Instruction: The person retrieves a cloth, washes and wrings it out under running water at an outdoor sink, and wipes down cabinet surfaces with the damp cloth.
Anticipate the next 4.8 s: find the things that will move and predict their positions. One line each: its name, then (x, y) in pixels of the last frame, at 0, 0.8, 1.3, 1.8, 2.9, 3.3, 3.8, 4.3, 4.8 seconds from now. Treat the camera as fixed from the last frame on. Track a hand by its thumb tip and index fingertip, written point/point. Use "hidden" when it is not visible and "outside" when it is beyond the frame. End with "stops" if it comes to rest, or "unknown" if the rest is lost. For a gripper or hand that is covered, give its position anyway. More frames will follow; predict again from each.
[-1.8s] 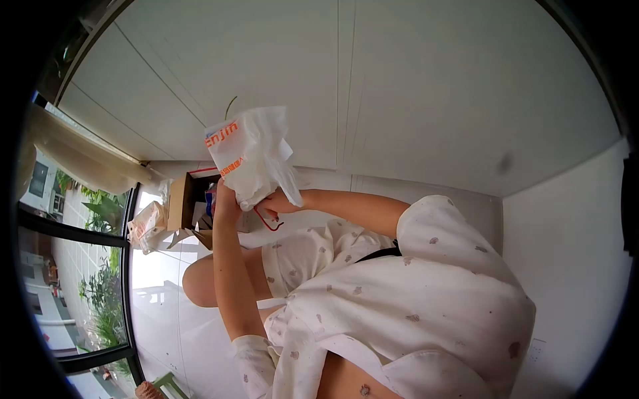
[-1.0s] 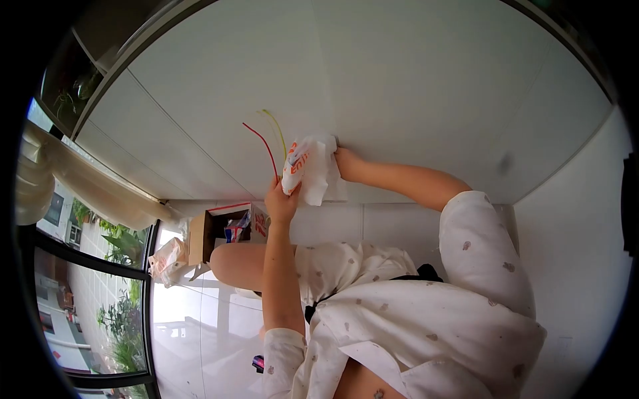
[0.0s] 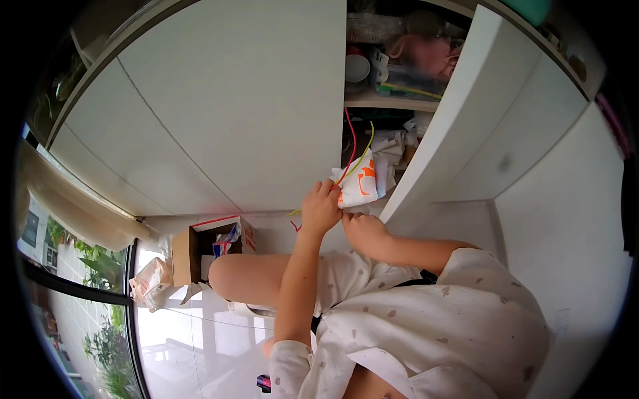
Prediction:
white plastic bag with orange print: (359, 182) (316, 200) (286, 177) (332, 163) (309, 239) (277, 225) (247, 198) (259, 215) (266, 215)
red and yellow wires: (352, 155) (318, 195) (287, 134) (309, 111) (284, 152) (255, 151) (252, 118) hidden hidden
white cabinet door: (454, 120) (449, 114) (430, 90) (444, 82) stops
white cabinet door: (245, 110) (245, 110) (245, 110) (245, 110) (187, 130) (126, 202) (127, 208) stops
left hand: (334, 200)/(334, 194) (299, 204)/(302, 203) (267, 199)/(264, 197) (305, 160)/(305, 151) (193, 85)/(140, 11) (210, 225)/(194, 204) (241, 210)/(230, 206) (247, 223)/(235, 219) (251, 224)/(240, 217)
right hand: (353, 231)/(352, 220) (334, 202)/(337, 194) (317, 169)/(321, 168) (350, 156)/(348, 133) (321, 203)/(315, 199) (293, 196)/(287, 194) (281, 106)/(272, 103) (238, 27)/(231, 25) (236, 21)/(235, 18)

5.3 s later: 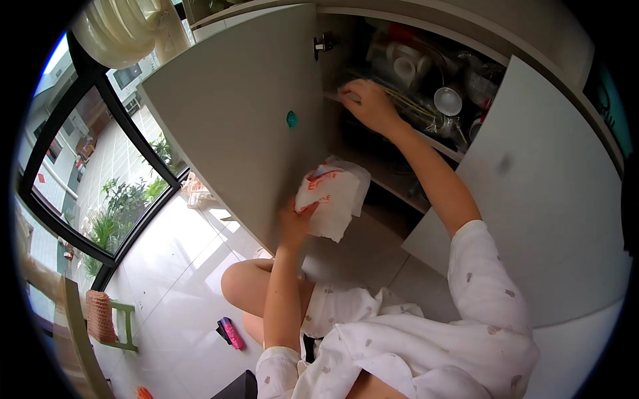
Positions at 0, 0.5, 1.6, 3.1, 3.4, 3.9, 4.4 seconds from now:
white plastic bag with orange print: (332, 198) (338, 212) (349, 154) hidden hidden hidden hidden
white cabinet door: (245, 120) (245, 120) (224, 147) (383, 136) (390, 133) (400, 117) (299, 105)
left hand: (311, 200)/(305, 191) (327, 209)/(318, 195) (336, 220)/(332, 203) (353, 262)/(361, 248) (346, 256)/(352, 243) (331, 245)/(336, 234) (197, 250)/(197, 247)
right hand: (339, 108)/(334, 101) (352, 218)/(343, 215) (362, 155)/(368, 154) (401, 237)/(410, 224) (392, 209)/(397, 201) (399, 199)/(399, 193) (226, 235)/(231, 232)

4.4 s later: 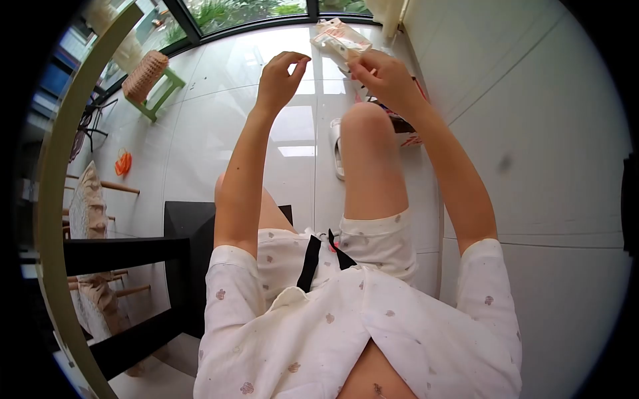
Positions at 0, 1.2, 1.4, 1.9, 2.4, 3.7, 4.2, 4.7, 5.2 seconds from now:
dark brown cloth: hidden (247, 162) (267, 132) (308, 143) (299, 127) (274, 124) hidden hidden hidden
pink and black garbage bag rolls: (246, 160) (246, 160) (246, 160) (246, 158) (270, 156) (275, 164) outside hidden hidden
left hand: (304, 64)/(305, 61) (254, 175)/(249, 167) (253, 147)/(261, 142) (247, 168)/(234, 162) (273, 155)/(263, 155) (273, 155)/(261, 139) outside unknown
right hand: (353, 72)/(357, 76) (254, 167)/(257, 145) (266, 147)/(262, 132) (315, 166)/(305, 156) (307, 141)/(303, 130) (273, 137)/(269, 135) unknown

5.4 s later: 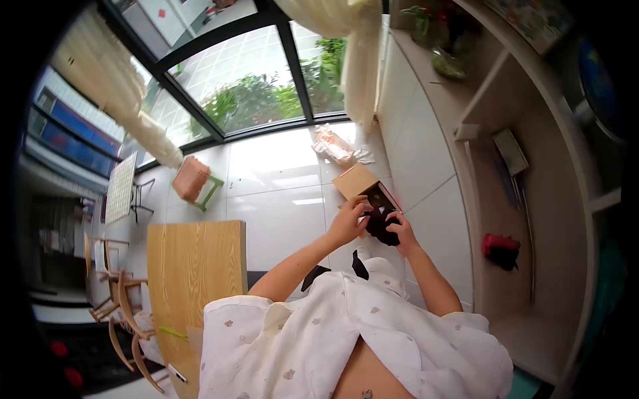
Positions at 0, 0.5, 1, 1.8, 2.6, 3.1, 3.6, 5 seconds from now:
dark brown cloth: (383, 225) (248, 300) (225, 370) (220, 390) (240, 393) hidden hidden hidden
white printed paper sheets: outside outside outside outside outside outside (429, 398) outside
left hand: (365, 220)/(369, 210) (246, 346)/(241, 346) outside outside outside outside (418, 382)/(420, 377) (448, 381)/(460, 375)
right hand: (386, 229)/(386, 220) (247, 284)/(253, 285) (227, 355)/(222, 355) (235, 383)/(225, 380) outside outside outside outside

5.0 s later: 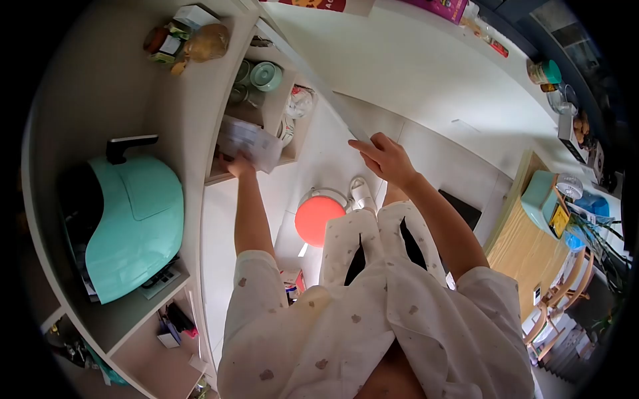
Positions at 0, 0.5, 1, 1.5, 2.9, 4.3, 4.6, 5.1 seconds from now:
white cabinet door: (318, 85) (304, 99) (275, 109) (264, 115) hidden hidden hidden hidden
dark brown cloth: hidden hidden hidden hidden (475, 340) (358, 339) (335, 329) (318, 280)
white printed paper sheets: (250, 144) (247, 144) (242, 129) stops
left hand: (237, 151)/(221, 151) (233, 144)/(227, 145) (251, 201)/(242, 194) (228, 203)/(215, 188) (483, 274)/(489, 277) (403, 335)/(401, 337) (378, 319)/(378, 320) (371, 265)/(376, 271)
right hand: (363, 153)/(353, 145) (329, 171)/(317, 161) (252, 198)/(237, 185) (227, 185)/(219, 150) (467, 313)/(478, 317) (355, 331)/(356, 327) (335, 318)/(334, 314) (307, 278)/(313, 275)

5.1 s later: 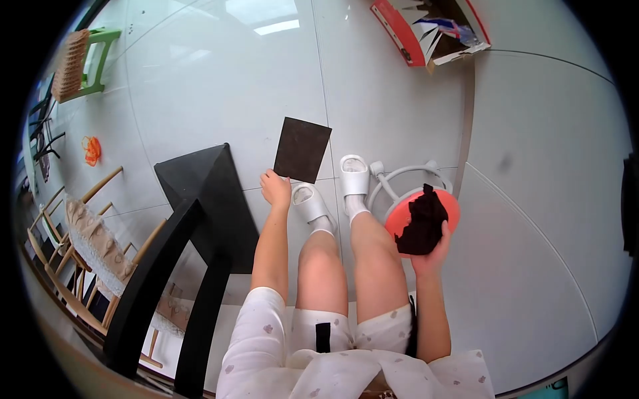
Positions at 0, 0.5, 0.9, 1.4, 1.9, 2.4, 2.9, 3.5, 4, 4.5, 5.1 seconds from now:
white cabinet door: hidden hidden hidden (462, 395) (462, 395) (467, 394) outside (416, 388) (410, 361) (406, 353) (405, 351)
dark brown cloth: (422, 223) (425, 216) (447, 264) (448, 377) (470, 398) (477, 394) outside outside (379, 380) (377, 373) (377, 371)
dark brown square sheet: (303, 150) (313, 147) (318, 149) (469, 313) (457, 390) (468, 387) (467, 373) (443, 350) (441, 332) (441, 347) (427, 338)
left hand: (286, 173)/(270, 168) (302, 158)/(280, 157) (307, 173)/(300, 169) (345, 360)/(356, 350) outside outside/(463, 396) (471, 380)/(473, 376) (449, 354)/(452, 349) (444, 336)/(446, 332) (444, 350)/(448, 347) (437, 339)/(439, 336)
right hand: (447, 222)/(430, 206) (446, 215)/(431, 202) (467, 261)/(453, 245) (466, 371)/(466, 363) (480, 396)/(493, 394) (486, 392)/(500, 388) outside outside (378, 382)/(373, 381) (377, 376)/(371, 374) (377, 374)/(371, 372)

